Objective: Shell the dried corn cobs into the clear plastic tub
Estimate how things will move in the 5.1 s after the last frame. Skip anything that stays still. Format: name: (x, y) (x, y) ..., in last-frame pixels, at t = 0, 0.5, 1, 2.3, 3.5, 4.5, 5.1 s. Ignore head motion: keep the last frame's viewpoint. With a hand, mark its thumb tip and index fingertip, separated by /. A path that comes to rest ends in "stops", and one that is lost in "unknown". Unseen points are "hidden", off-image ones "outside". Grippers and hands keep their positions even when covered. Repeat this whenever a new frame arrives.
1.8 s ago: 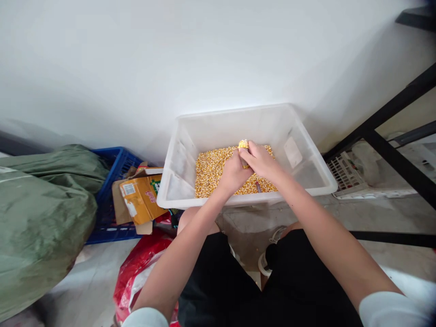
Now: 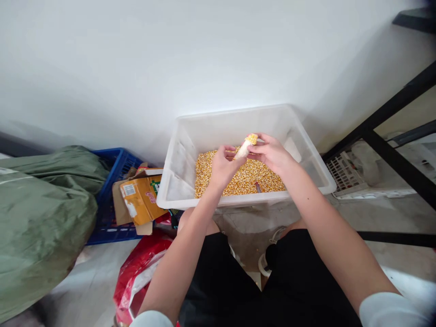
dried corn cob: (244, 149) (242, 155) (243, 157) (243, 158) (239, 159) stops
left hand: (246, 158)/(238, 151) (248, 159)/(245, 165) (250, 160)/(245, 168) (251, 160)/(250, 168) (256, 168)/(253, 164) (255, 172)/(254, 166) (253, 173)/(253, 165)
right hand: (247, 148)/(249, 138) (240, 144)/(241, 154) (241, 144)/(240, 152) (243, 146)/(240, 148) (237, 152)/(233, 156) (237, 150)/(238, 160) (237, 150)/(237, 159)

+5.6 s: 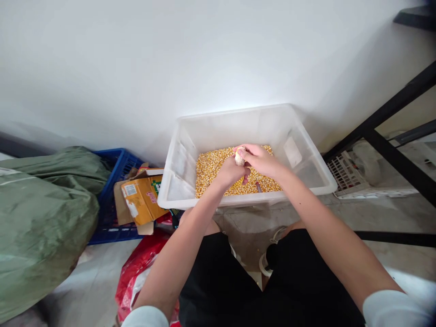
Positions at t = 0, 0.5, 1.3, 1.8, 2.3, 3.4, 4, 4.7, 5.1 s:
left hand: (248, 175)/(248, 170) (243, 175)/(246, 175) (232, 166)/(235, 166) (233, 171)/(234, 170) (233, 172)/(235, 171) (235, 173)/(237, 171) (236, 175)/(239, 173) (235, 172)/(236, 171) (235, 164)/(235, 162)

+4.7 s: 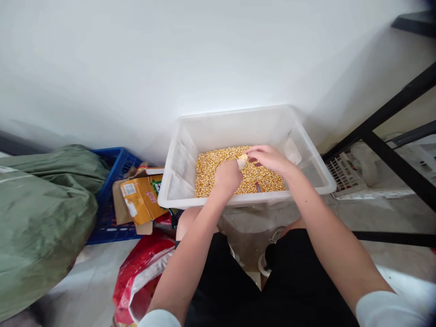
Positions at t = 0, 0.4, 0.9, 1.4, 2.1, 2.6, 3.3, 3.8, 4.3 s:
left hand: (235, 172)/(236, 171) (236, 164)/(236, 162) (233, 163)/(236, 163) (235, 163)/(236, 162) (239, 164)/(236, 164) (256, 163)/(250, 168) (260, 163)/(264, 160) (256, 164)/(257, 165) (254, 169)/(256, 168)

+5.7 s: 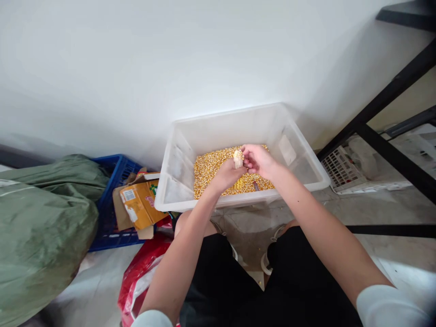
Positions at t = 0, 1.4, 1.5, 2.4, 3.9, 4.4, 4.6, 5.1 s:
right hand: (243, 156)/(243, 154) (241, 158)/(243, 162) (241, 155)/(242, 158) (239, 155)/(233, 157) (242, 162)/(226, 155) (241, 158)/(237, 149) (241, 160)/(240, 154) (242, 159)/(238, 158)

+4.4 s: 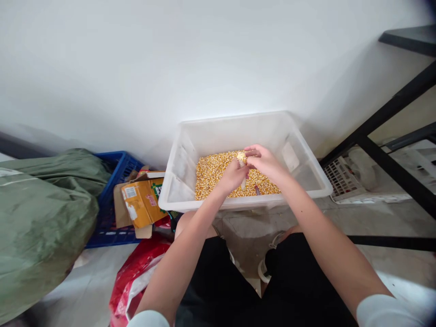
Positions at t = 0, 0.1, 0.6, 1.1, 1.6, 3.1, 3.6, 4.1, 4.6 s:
dried corn cob: (243, 168) (243, 168) (241, 166) (242, 164) (240, 162) (242, 158) (244, 158) (241, 161) (243, 171)
left hand: (249, 169)/(250, 173) (248, 169)/(248, 174) (247, 169)/(248, 175) (246, 172)/(248, 173) (243, 167)/(242, 168) (238, 162)/(240, 161) (237, 162)/(241, 161) (242, 164)/(242, 164) (255, 164)/(254, 161)
right hand: (247, 162)/(243, 152) (247, 163)/(246, 157) (248, 163)/(245, 161) (248, 163)/(248, 164) (245, 160)/(247, 162) (245, 159)/(245, 162) (248, 158)/(249, 159) (251, 159)/(253, 164) (243, 155)/(241, 157)

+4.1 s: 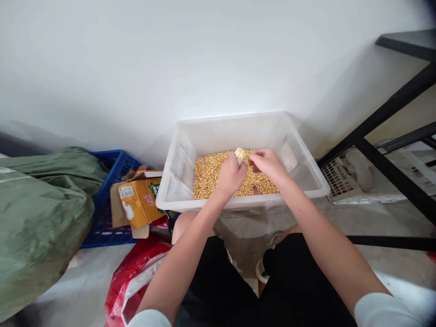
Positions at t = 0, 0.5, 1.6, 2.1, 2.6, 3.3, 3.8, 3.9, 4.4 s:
dried corn cob: (240, 161) (241, 171) (246, 163) (247, 173) (245, 170) (245, 168) (243, 166) (241, 167) (244, 157)
left hand: (241, 164)/(240, 164) (254, 164)/(252, 161) (251, 155)/(251, 168) (246, 155)/(247, 169) (248, 156)/(246, 170) (248, 156)/(249, 168) (251, 155)/(251, 151) (251, 155)/(250, 151) (250, 146)/(246, 146)
right hand: (249, 159)/(251, 164) (241, 155)/(239, 157) (247, 149)/(251, 154) (246, 152)/(251, 155) (246, 152)/(253, 154) (245, 154)/(251, 156) (246, 151)/(249, 151) (245, 151)/(248, 150) (248, 138)/(251, 136)

